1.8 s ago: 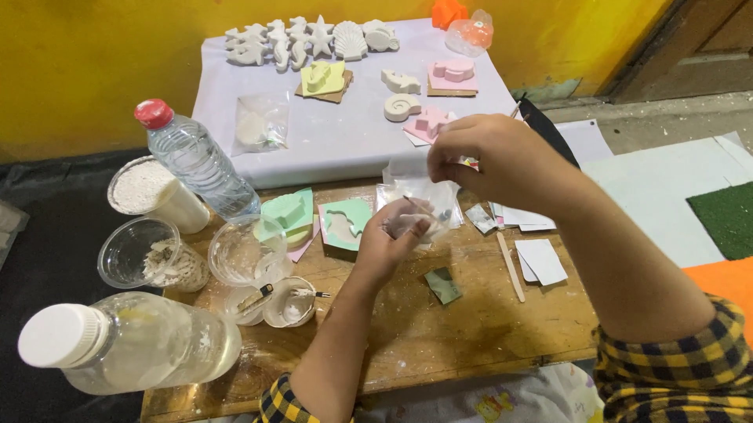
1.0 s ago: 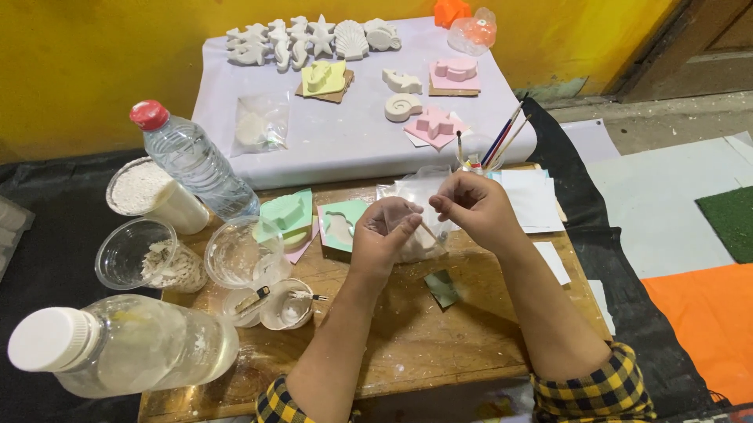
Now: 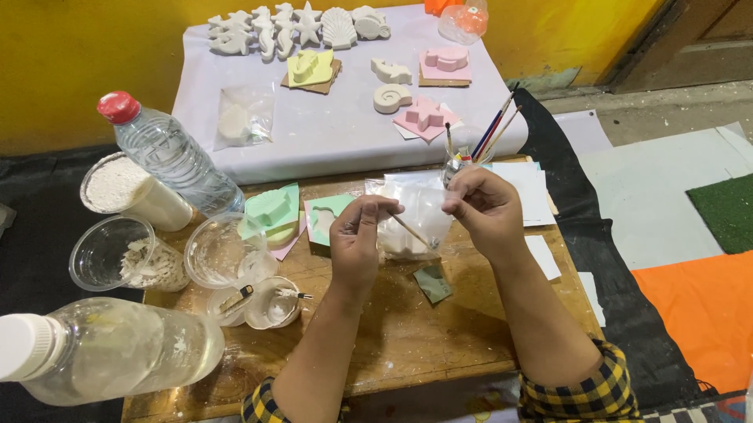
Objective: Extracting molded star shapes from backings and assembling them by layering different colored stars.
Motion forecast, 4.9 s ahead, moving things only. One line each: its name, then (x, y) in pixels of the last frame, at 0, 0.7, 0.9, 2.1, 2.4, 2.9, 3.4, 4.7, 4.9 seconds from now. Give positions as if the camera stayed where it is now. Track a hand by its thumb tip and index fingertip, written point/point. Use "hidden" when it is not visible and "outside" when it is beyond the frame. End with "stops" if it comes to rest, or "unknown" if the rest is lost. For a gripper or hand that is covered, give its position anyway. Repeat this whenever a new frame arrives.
clear bag with plaster star and brush: (411, 226) (407, 233) (408, 232) (419, 230) (414, 230) (397, 239) (342, 238) (180, 98) (193, 95)
left hand: (372, 201)/(397, 206) (389, 205)/(393, 209) (382, 203)/(389, 208) (390, 205)/(390, 200) (384, 198)/(390, 204) (390, 199)/(393, 197) (363, 192)/(370, 195) (341, 221)/(390, 211) (346, 222)/(386, 214)
right hand: (443, 200)/(454, 200) (426, 204)/(433, 213) (428, 203)/(430, 210) (435, 195)/(433, 195) (438, 190)/(436, 198) (417, 205)/(410, 201) (391, 194)/(382, 199) (259, 65)/(254, 74) (265, 64)/(260, 70)

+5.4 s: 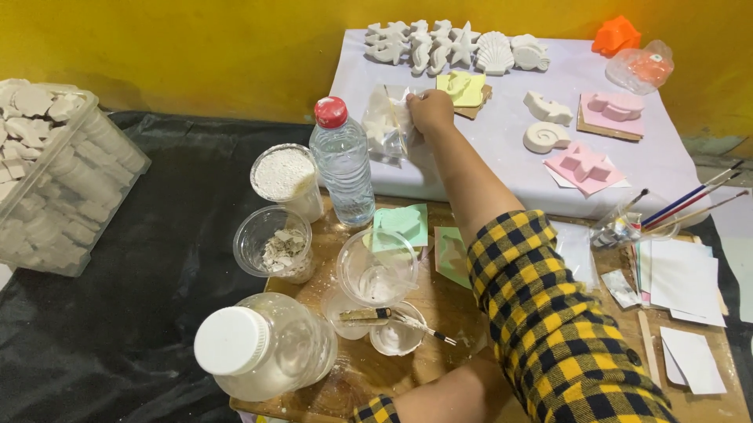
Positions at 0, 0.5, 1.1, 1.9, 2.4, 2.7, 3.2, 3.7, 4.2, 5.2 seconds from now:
clear bag with plaster star and brush: (389, 122) (424, 137) stops
green silicone dolphin mold: (453, 255) (453, 255) (453, 255) (453, 255) (453, 255) (453, 255) (495, 259) (487, 161) (472, 158) (472, 158)
white paper card: (679, 275) (679, 275) (670, 263) (658, 246) outside (518, 230) (465, 257) (484, 211) (501, 165) (501, 165)
pink silicone star mold: (585, 167) (585, 167) (585, 167) (585, 167) (585, 167) (585, 167) (585, 167) (585, 167) (585, 167) (596, 181)
left hand: (452, 284)/(473, 283) (529, 272)/(537, 274) (496, 257)/(500, 273) (483, 251)/(486, 239) (599, 354)/(597, 333) (649, 368)/(640, 328) (650, 356)/(645, 349) (615, 365)/(611, 343) (562, 307)/(554, 274) (568, 314)/(559, 277)
right hand: (410, 96)/(418, 101) (418, 75)/(433, 116) (568, 238)/(557, 230) (644, 256)/(693, 244) outside (552, 250)/(553, 255) (472, 298)/(478, 273) (508, 153)/(500, 147) (563, 121)/(570, 116) (570, 186)/(598, 172)

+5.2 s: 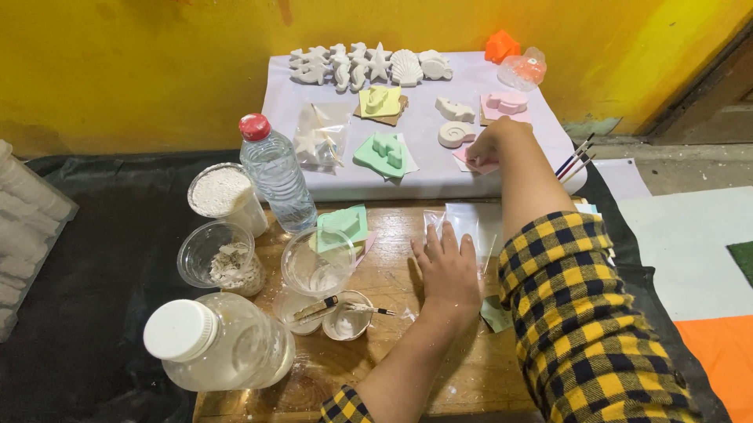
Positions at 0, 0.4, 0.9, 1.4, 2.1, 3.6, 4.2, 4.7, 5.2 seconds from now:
pink silicone star mold: (480, 159) (465, 171) (436, 196) (442, 225) (472, 216) (450, 217) (487, 242) (489, 246) (495, 251)
white paper card: (462, 163) hidden hidden hidden (465, 215) (601, 228) stops
white plaster starfish: hidden hidden hidden hidden hidden (430, 218) (454, 241) (454, 248) (458, 251)
left hand: (477, 268)/(466, 240) (481, 243)/(471, 223) (418, 230)/(404, 221) (425, 226)/(421, 200) (410, 233)/(451, 202) (430, 222)/(416, 212) (433, 228)/(440, 226) (421, 232)/(441, 229) (425, 235)/(444, 234)
right hand: (469, 168)/(489, 154) (476, 130)/(494, 75) (429, 211)/(420, 159) (424, 192)/(401, 169) (477, 246)/(473, 246) (516, 234)/(515, 218) (472, 231)/(466, 232) (475, 234)/(471, 243) (479, 241)/(480, 247)

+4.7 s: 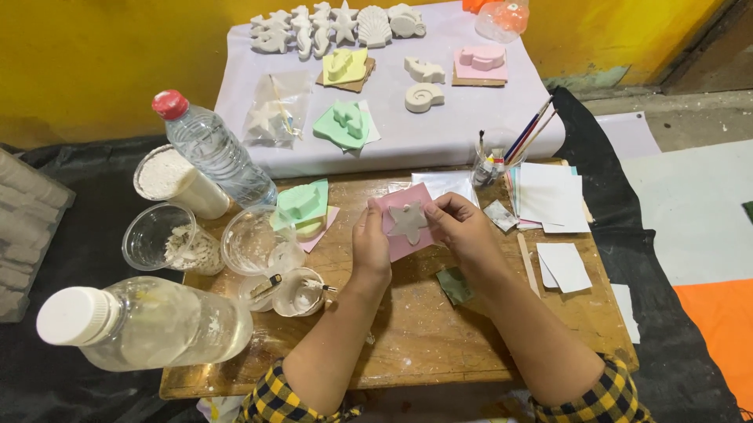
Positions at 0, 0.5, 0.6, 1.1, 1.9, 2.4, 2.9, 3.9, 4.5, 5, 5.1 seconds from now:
pink silicone star mold: (406, 221) (410, 224) (410, 222) (414, 230) (403, 227) (402, 223) (378, 207) (366, 204) (363, 204) (379, 209) (384, 210)
white plaster starfish: (407, 221) (411, 224) (410, 222) (413, 230) (404, 228) (398, 224) (379, 207) (367, 203) (364, 204) (381, 209) (385, 211)
stack of empty clear plastic bags: (442, 187) (442, 187) (442, 187) (442, 187) (442, 187) (442, 187) (442, 187) (431, 204) (434, 201) (434, 194) (434, 194)
left hand: (373, 206)/(398, 202) (378, 209)/(401, 207) (376, 205)/(400, 209) (381, 202)/(405, 217) (372, 205)/(399, 208) (374, 201)/(399, 208) (345, 190)/(364, 181) (322, 194)/(334, 184) (321, 197)/(330, 188) (344, 190)/(356, 183) (346, 195)/(360, 187)
right hand: (426, 206)/(424, 215) (429, 213)/(431, 220) (428, 211)/(426, 217) (429, 210)/(429, 215) (421, 209)/(428, 194) (409, 215)/(410, 218) (425, 239)/(416, 235) (432, 226)/(456, 201) (427, 202)/(444, 196) (428, 201)/(427, 184) (416, 210)/(415, 204)

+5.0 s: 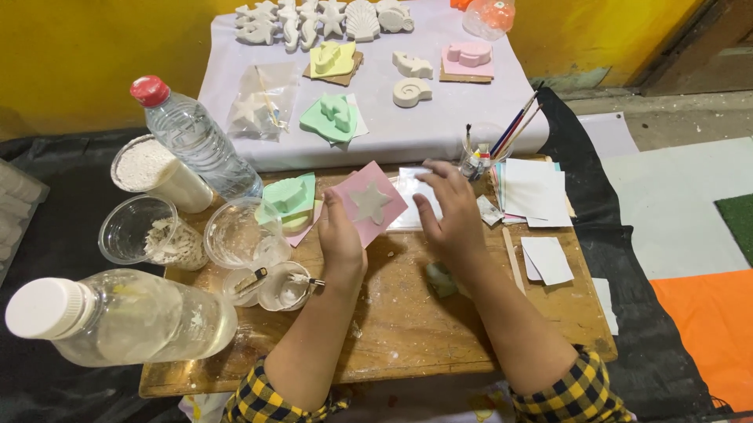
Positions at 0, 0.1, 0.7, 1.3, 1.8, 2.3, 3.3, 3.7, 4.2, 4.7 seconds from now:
pink silicone star mold: (368, 203) (373, 205) (382, 207) (385, 207) (387, 209) (392, 209) (397, 181) (416, 186) (441, 175) (414, 197)
white plaster starfish: (369, 203) (374, 206) (382, 207) (385, 207) (388, 209) (392, 209) (382, 202) (392, 201) (387, 191) (367, 191)
left hand: (332, 183)/(345, 177) (335, 189)/(348, 182) (340, 197)/(363, 188) (351, 192)/(379, 186) (352, 191)/(385, 184) (361, 191)/(389, 187) (398, 204)/(379, 177) (403, 214)/(387, 186) (385, 203)/(377, 180) (359, 197)/(354, 180)
right hand: (417, 195)/(416, 178) (405, 205)/(404, 198) (411, 200)/(414, 210) (416, 200)/(421, 211) (420, 201)/(422, 208) (425, 203)/(425, 208) (400, 210)/(410, 195) (431, 195)/(434, 205) (463, 175)/(448, 175) (429, 201)/(433, 176)

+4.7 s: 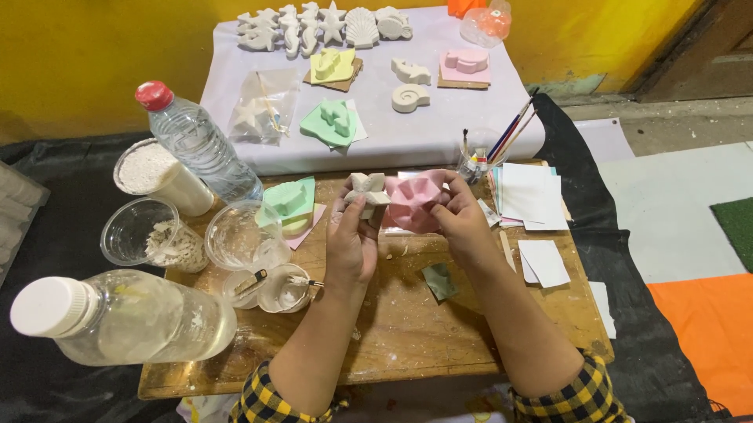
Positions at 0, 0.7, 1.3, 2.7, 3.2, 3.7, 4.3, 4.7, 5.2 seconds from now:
pink silicone star mold: (414, 200) (423, 213) (425, 220) (298, 173) (297, 183) stops
white plaster starfish: (367, 194) (376, 193) (375, 194) (416, 268) (376, 194) (367, 197) (377, 199) (383, 206) (386, 209)
gray-green sandpaper piece: (440, 282) (440, 282) (440, 282) (440, 282) (440, 282) (407, 250) (434, 208) (426, 224) (402, 221)
left hand: (360, 200)/(354, 183) (360, 201)/(362, 179) (366, 201)/(363, 180) (396, 268)/(425, 239) (357, 209)/(364, 174) (348, 200)/(350, 179) (360, 197)/(361, 182) (378, 199)/(372, 189) (386, 201)/(376, 190)
right hand: (429, 203)/(433, 179) (412, 221)/(414, 197) (424, 222)/(420, 199) (314, 198)/(313, 188) (431, 257)/(443, 243) (420, 252)/(403, 233) (423, 212)/(426, 204) (424, 231)/(419, 201) (397, 222)/(395, 220)

